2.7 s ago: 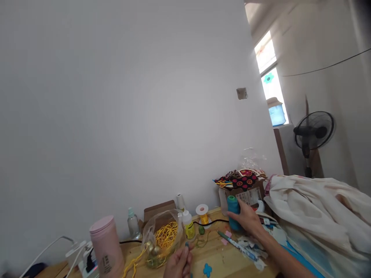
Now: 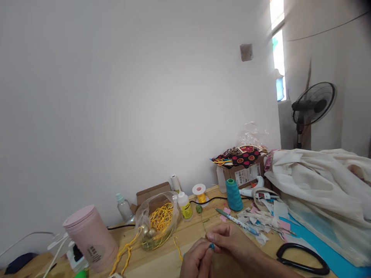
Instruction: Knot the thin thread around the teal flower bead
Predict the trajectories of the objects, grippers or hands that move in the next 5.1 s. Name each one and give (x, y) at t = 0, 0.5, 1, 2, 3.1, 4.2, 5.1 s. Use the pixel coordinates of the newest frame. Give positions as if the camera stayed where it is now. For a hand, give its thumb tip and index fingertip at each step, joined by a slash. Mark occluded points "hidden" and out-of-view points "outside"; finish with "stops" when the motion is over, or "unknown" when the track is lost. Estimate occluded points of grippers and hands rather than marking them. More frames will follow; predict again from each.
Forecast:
teal thread tassel: (212, 247) (209, 245) (204, 247) (208, 252) (199, 259) hidden hidden
thin olive-green cord: (206, 229) (205, 226) (203, 226) (206, 230) (208, 238) stops
left hand: (213, 247)/(222, 254) (209, 242)/(217, 248) (205, 236)/(212, 241) (209, 240)/(217, 252) (210, 242)/(214, 244) (199, 236)/(202, 241) (204, 239)/(208, 245)
right hand: (208, 234)/(217, 249) (214, 222)/(213, 215) (209, 240)/(210, 230) (212, 244)/(208, 234) (209, 225)/(212, 231) (208, 239)/(205, 229) (210, 226)/(208, 233)

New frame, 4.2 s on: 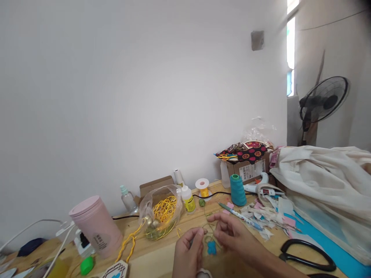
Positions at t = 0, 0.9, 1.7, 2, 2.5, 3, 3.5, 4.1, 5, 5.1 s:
teal thread tassel: hidden hidden hidden hidden hidden (201, 258) (203, 263) (202, 264) (201, 267) (201, 267)
thin olive-green cord: (209, 230) (211, 229) (212, 231) (212, 232) (212, 238) (210, 232) stops
left hand: (204, 229)/(206, 234) (208, 232)/(211, 238) (208, 231)/(213, 238) (210, 232)/(213, 242) (213, 235)/(216, 248) (208, 231)/(213, 245) (207, 229)/(215, 238) (208, 230)/(215, 240) (209, 232)/(212, 232) (210, 231)/(212, 231)
right hand: (212, 233)/(208, 222) (214, 220)/(212, 226) (215, 218)/(219, 230) (215, 226)/(220, 233) (209, 240)/(214, 243) (212, 236)/(211, 245) (214, 234)/(215, 243) (214, 232)/(215, 239) stops

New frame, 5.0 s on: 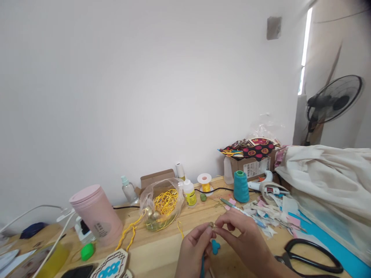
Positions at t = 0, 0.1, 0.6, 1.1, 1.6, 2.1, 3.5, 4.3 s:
teal thread tassel: (203, 260) (203, 260) (204, 261) (201, 262) (196, 249) (195, 240) (207, 246) (215, 247)
left hand: (212, 226)/(214, 227) (213, 226)/(214, 225) (211, 222)/(211, 221) (208, 223)/(212, 225) (202, 220)/(204, 221) (192, 214)/(197, 219) (206, 220)/(208, 225) (216, 227)/(221, 247)
right hand: (216, 225)/(218, 231) (215, 224)/(218, 231) (215, 224)/(218, 229) (217, 232)/(214, 219) (219, 229)/(209, 220) (221, 237)/(207, 225) (214, 225)/(212, 240) (213, 227)/(213, 236)

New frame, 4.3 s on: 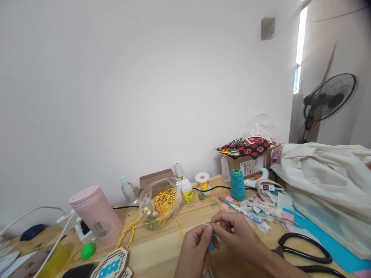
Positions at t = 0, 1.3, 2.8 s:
teal thread tassel: (212, 242) (201, 244) (197, 242)
left hand: (213, 223)/(218, 243) (206, 220)/(208, 224) (202, 222)/(204, 226)
right hand: (209, 224)/(209, 233) (213, 230)/(218, 246) (218, 215)/(217, 223)

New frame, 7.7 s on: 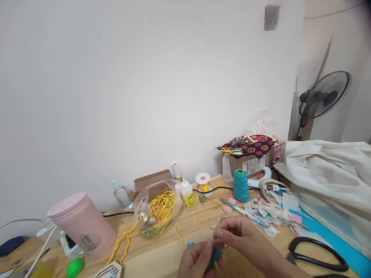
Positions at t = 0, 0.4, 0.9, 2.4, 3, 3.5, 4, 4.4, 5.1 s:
thin olive-green cord: (214, 229) (215, 235) (211, 240) (214, 241) (214, 241) (216, 239) (217, 235) (217, 234) (226, 238)
left hand: (213, 237)/(223, 263) (214, 242)/(221, 257) (214, 239)/(215, 258) (219, 246)/(221, 248) (216, 241)/(215, 266) (215, 241)/(220, 256) (212, 240)/(217, 253) (213, 241)/(219, 252) (221, 252)/(222, 258)
right hand: (214, 230)/(216, 245) (214, 230)/(215, 237) (215, 234)/(210, 242) (215, 240)/(214, 245) (217, 238)/(217, 247) (216, 228)/(219, 235) (217, 221)/(226, 234) (219, 220)/(227, 234) (227, 212)/(237, 227)

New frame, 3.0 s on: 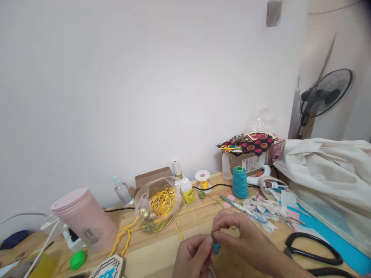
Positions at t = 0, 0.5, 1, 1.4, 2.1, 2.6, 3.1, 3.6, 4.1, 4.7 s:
thin olive-green cord: (213, 236) (215, 234) (215, 230) (216, 229) (224, 233) (212, 234) (215, 234) (212, 228) (207, 226) (216, 237)
left hand: (214, 235)/(213, 259) (213, 235)/(218, 250) (211, 234)/(216, 247) (211, 235)/(217, 246) (219, 245)/(221, 252) (211, 236)/(216, 246) (207, 233)/(211, 242) (209, 232)/(216, 243) (202, 229)/(208, 237) (212, 239)/(218, 251)
right hand: (215, 233)/(215, 241) (214, 223)/(217, 230) (216, 216)/(224, 229) (218, 215)/(226, 229) (225, 207)/(235, 222) (218, 214)/(216, 222) (217, 219)/(221, 217) (217, 233)/(218, 229) (220, 241)/(213, 245) (225, 225)/(220, 226)

